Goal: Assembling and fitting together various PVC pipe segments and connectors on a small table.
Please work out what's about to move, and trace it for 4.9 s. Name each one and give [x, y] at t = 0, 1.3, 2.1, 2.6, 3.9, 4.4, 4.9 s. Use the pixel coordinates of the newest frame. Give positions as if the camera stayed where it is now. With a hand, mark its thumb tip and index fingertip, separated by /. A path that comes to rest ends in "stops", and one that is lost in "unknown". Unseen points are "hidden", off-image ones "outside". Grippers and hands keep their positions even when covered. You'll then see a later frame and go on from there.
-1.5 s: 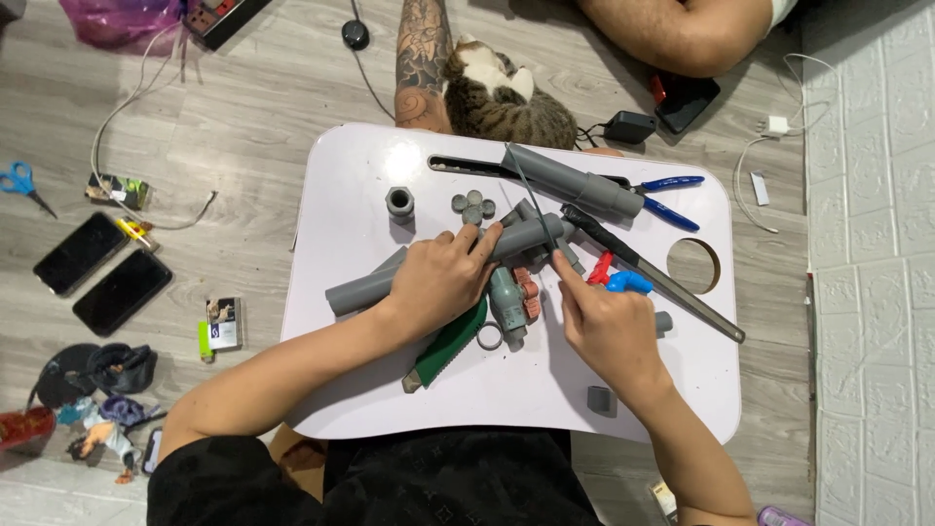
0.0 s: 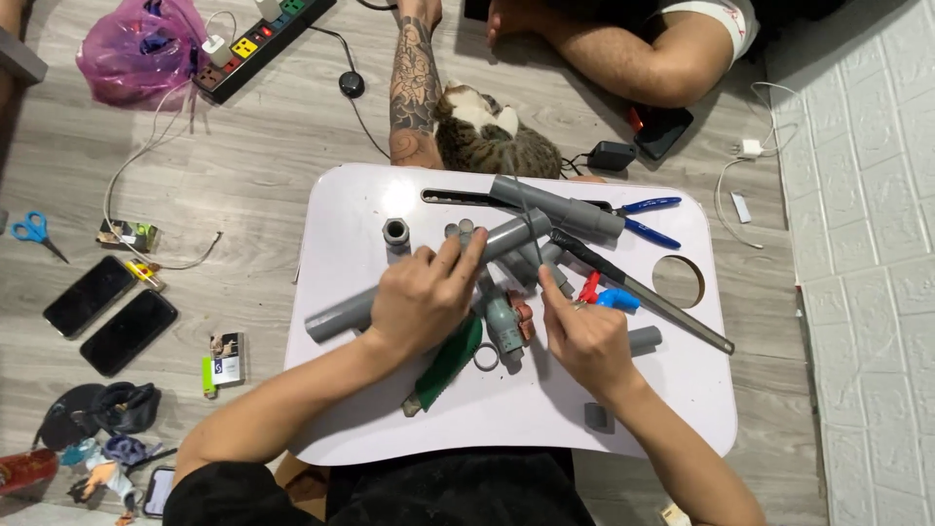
long grey PVC pipe: [430, 275] [423, 268] [438, 287] [414, 267] [411, 248] [408, 248] [405, 244]
green hacksaw blade: [533, 243] [542, 251] [531, 220] [530, 231] [525, 225] [542, 223] [524, 234]
left hand: [466, 254]/[476, 225] [469, 261]/[472, 226] [463, 267]/[470, 231] [461, 255]/[459, 218] [455, 239]/[451, 200] [453, 234]/[441, 199] [451, 231]/[437, 196]

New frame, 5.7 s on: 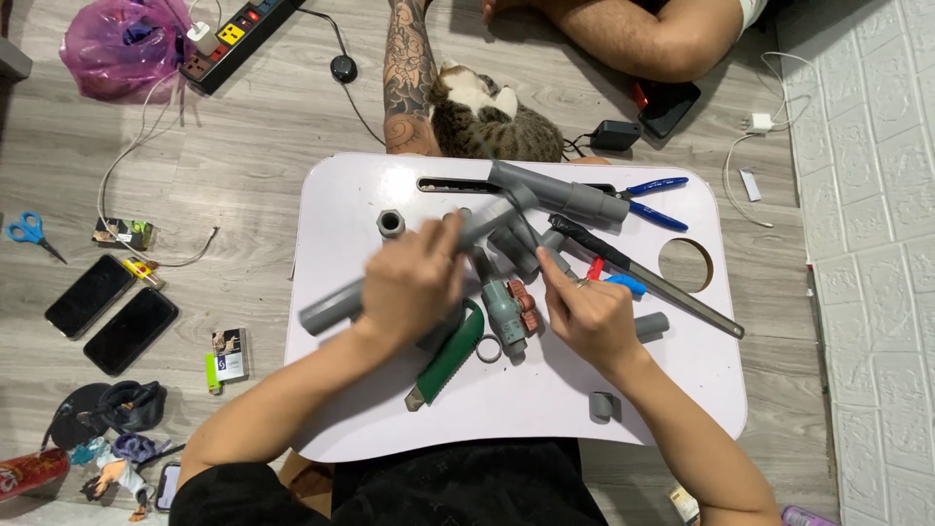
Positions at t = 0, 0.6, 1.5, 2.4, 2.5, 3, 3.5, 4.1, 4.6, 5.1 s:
long grey PVC pipe: [418, 259] [427, 264] [405, 244] [398, 242] [398, 239] [397, 238] [429, 260] [438, 246] stops
green hacksaw blade: [526, 222] [530, 202] [512, 203] [504, 200] [504, 197] [508, 200] [529, 200] [542, 209] [524, 181] [529, 188]
left hand: [455, 246]/[454, 207] [469, 258]/[467, 218] [455, 232]/[439, 196] [448, 225]/[432, 190] [448, 224]/[432, 189] [450, 222]/[433, 187] [474, 255]/[475, 218] [481, 247]/[484, 194] [486, 244]/[495, 201] [487, 249]/[490, 206]
right hand: [554, 274]/[536, 249] [557, 270]/[542, 240] [562, 285]/[546, 249] [556, 283]/[541, 249] [554, 284]/[541, 250] [555, 280]/[540, 252] [562, 270]/[545, 244] [564, 252]/[549, 224] stops

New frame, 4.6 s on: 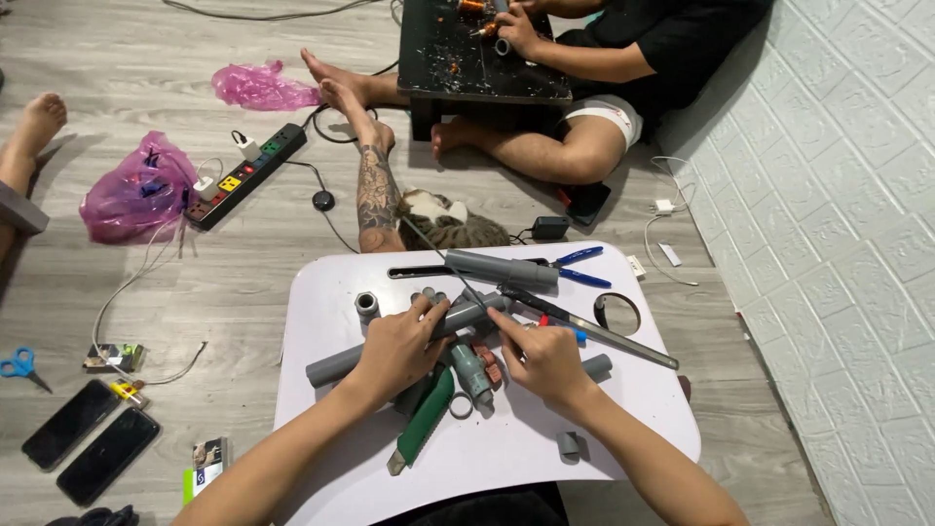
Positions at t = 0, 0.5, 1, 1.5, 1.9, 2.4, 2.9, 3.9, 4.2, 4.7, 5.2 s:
long grey PVC pipe: [408, 338] [407, 344] [406, 340] [378, 334] [373, 329] [378, 339] [368, 327] [396, 350] [399, 354] [385, 328] [325, 288]
green hacksaw blade: [465, 285] [471, 290] [475, 288] [458, 285] [455, 291] [467, 298] [455, 294] [460, 291] [467, 294] [498, 255] [516, 276]
left hand: [444, 340]/[446, 303] [446, 343]/[443, 309] [443, 340]/[439, 305] [422, 322]/[414, 284] [414, 311]/[398, 280] [420, 326]/[410, 289] [410, 314]/[391, 278] [430, 342]/[424, 307] [434, 346]/[434, 313] [408, 316]/[416, 301] [343, 288]/[366, 263]
right hand: [506, 335]/[491, 312] [510, 337]/[494, 314] [510, 338]/[493, 310] [494, 344]/[476, 315] [496, 348]/[476, 320] [504, 345]/[481, 318] [504, 346]/[479, 320] [500, 347]/[478, 320] [501, 348]/[479, 318] [518, 324]/[514, 294] [569, 299]/[558, 298]

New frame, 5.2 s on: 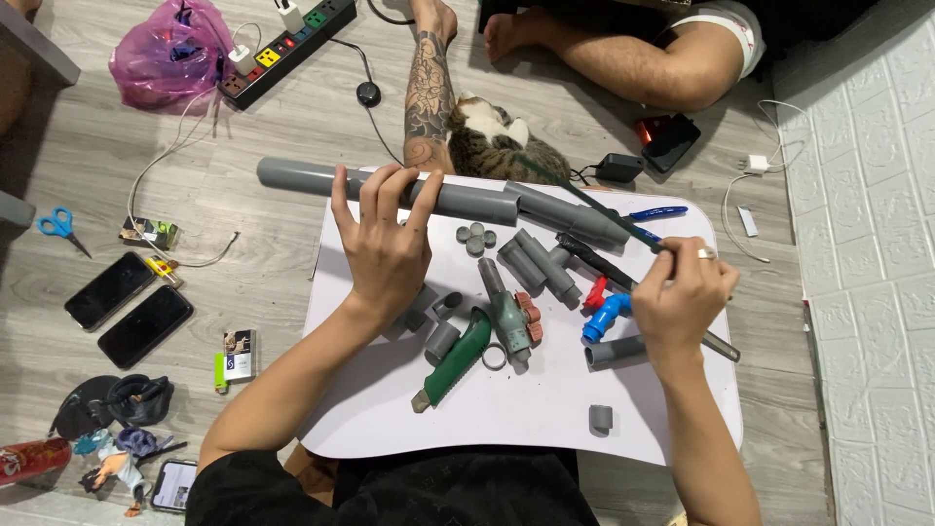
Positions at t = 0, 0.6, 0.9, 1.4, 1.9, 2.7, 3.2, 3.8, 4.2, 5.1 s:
long grey PVC pipe: [389, 190] [390, 191] [406, 195] [423, 221] [453, 248] [478, 251] [463, 239] [469, 248] stops
green hacksaw blade: [606, 212] [568, 239] [582, 248] [567, 256] [568, 271] [612, 265] [610, 254] [606, 265] [604, 258] [323, 236]
left hand: [409, 193]/[442, 167] [430, 207]/[456, 179] [440, 213]/[465, 187] [461, 223]/[487, 210] [488, 255]/[517, 245] [491, 252]/[500, 228] [479, 234]/[491, 219] [483, 239]/[497, 227] stops
right hand: [666, 251]/[654, 248] [693, 266]/[679, 264] [688, 266]/[672, 267] [628, 278]/[617, 256] [547, 284]/[564, 252] [604, 265]/[593, 257] [644, 248]/[651, 224] [607, 273]/[609, 230] [620, 264]/[626, 236] [591, 279]/[600, 243]

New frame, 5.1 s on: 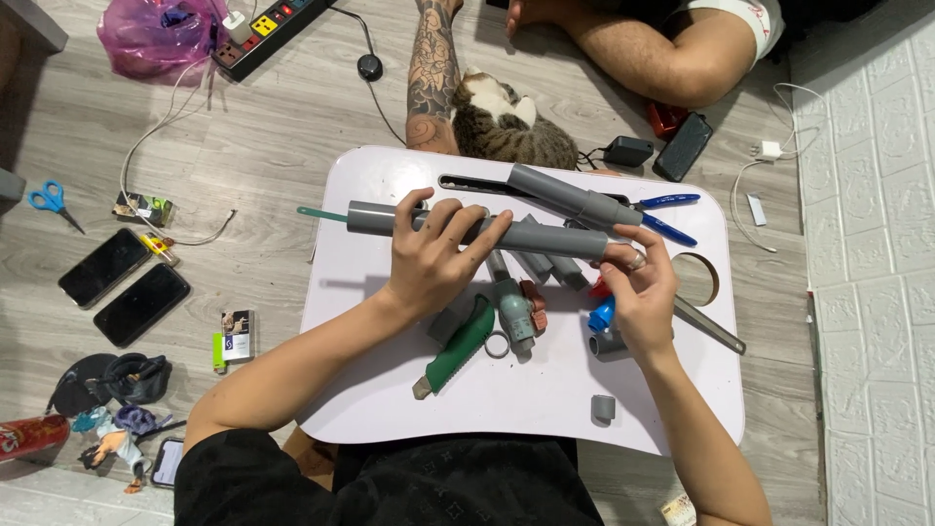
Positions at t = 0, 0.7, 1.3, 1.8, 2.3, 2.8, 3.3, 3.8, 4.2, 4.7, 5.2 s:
long grey PVC pipe: [478, 232] [466, 227] [466, 221] [477, 217] [454, 208] [461, 211] [457, 232] [447, 242] [437, 247] [436, 257] [447, 258]
green hacksaw blade: [329, 215] [322, 221] [276, 212] [216, 207] [465, 120] [676, 46] [659, 145] [585, 183] [545, 222] [580, 176] [575, 186]
left hand: [488, 221]/[507, 210] [461, 216]/[503, 210] [472, 208]/[502, 198] [484, 224]/[507, 195] [469, 207]/[487, 183] [489, 216]/[476, 171] [486, 239]/[477, 196] [476, 245]/[467, 211] [457, 252]/[454, 221] [455, 263]/[456, 228] [472, 261]/[481, 224]
right hand: [606, 265]/[617, 228] [502, 275]/[502, 253] [303, 236]/[301, 208] outside outside [827, 118]/[843, 128] [644, 250]/[644, 221] [658, 238]/[630, 240] [617, 258]/[611, 251] [618, 260]/[599, 254] [610, 250]/[596, 259]

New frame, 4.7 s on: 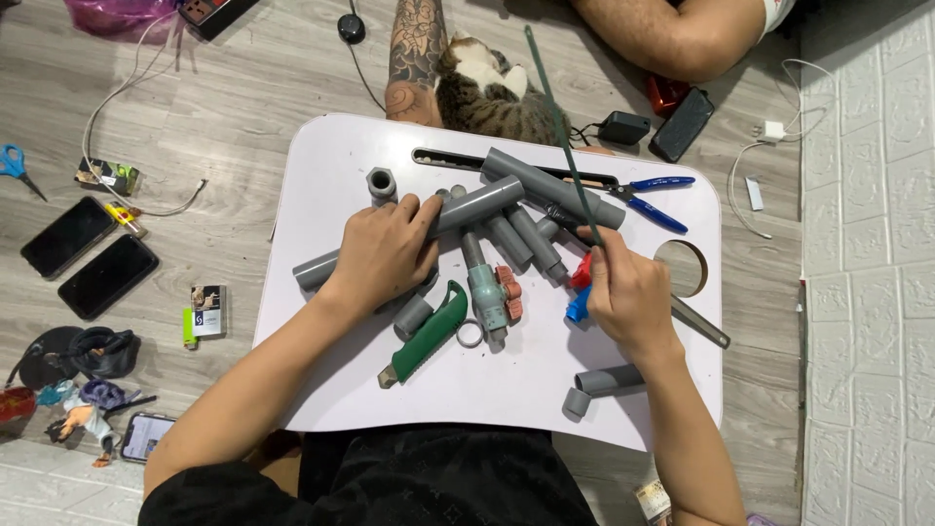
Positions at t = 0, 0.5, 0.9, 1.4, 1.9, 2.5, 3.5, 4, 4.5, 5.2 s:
green hacksaw blade: [567, 149] [561, 160] [530, 190] [533, 206] [526, 222] [529, 226] [532, 237] [532, 233] [541, 234] [538, 227]
left hand: [430, 239]/[432, 201] [447, 238]/[457, 199] [453, 244]/[461, 209] [455, 241]/[467, 204] [458, 241]/[469, 202] [459, 240]/[467, 203] [458, 241]/[472, 202] [460, 239]/[470, 201] [458, 233]/[470, 195] [458, 229]/[456, 195]
right hand: [601, 244]/[582, 236] [594, 232]/[579, 241] [577, 250]/[570, 240] [562, 269]/[551, 230] [546, 283]/[534, 238] [549, 286]/[536, 238] [545, 294]/[532, 239] [548, 291]/[532, 237] [562, 276]/[547, 225] [558, 279]/[544, 233]

